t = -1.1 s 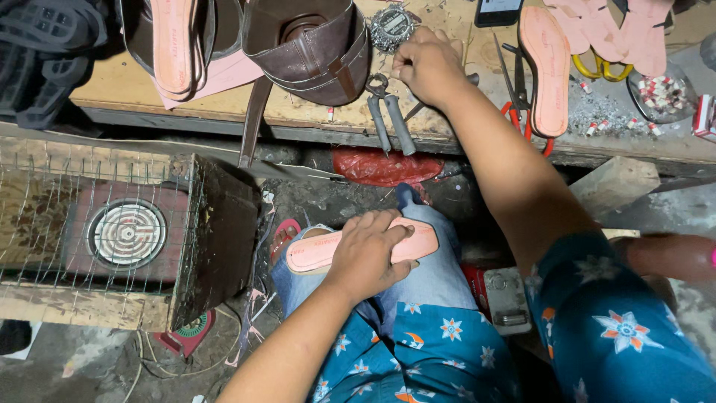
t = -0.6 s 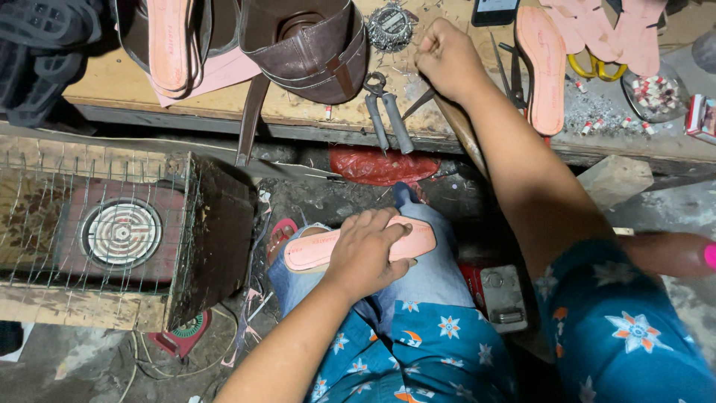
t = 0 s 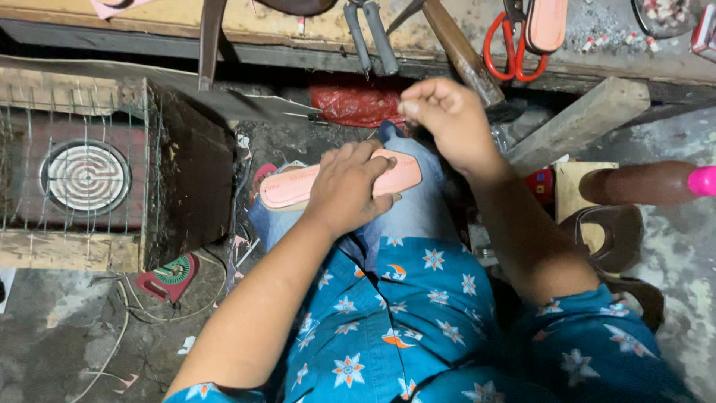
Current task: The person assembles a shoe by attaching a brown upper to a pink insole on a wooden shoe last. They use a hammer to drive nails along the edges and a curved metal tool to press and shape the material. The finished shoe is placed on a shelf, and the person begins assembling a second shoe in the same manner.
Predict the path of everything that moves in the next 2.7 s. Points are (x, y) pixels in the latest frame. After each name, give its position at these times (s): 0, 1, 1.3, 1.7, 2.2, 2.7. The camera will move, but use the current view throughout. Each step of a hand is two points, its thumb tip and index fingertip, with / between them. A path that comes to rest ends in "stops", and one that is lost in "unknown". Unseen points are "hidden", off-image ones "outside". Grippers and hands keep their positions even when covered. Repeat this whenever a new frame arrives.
pink insole on wooden shoe last: (336, 181) (333, 193) (333, 192) (335, 192) (345, 193) (343, 193)
wooden-handled hammer: (454, 43) (454, 43) (454, 43) (454, 43) (461, 64) (460, 166)
small nail: (403, 110) (406, 170) (402, 172) (402, 175) (403, 182) (399, 182)
left hand: (392, 200)/(390, 164) (400, 213)/(395, 172) (404, 205)/(401, 171) (404, 181)/(400, 178) (407, 186)/(401, 186) (405, 187)/(399, 185)
right hand: (413, 102)/(410, 95) (408, 175)/(412, 167) (415, 182)/(408, 174) (420, 187)/(412, 176) (453, 79)/(475, 47) (466, 203)/(464, 177)

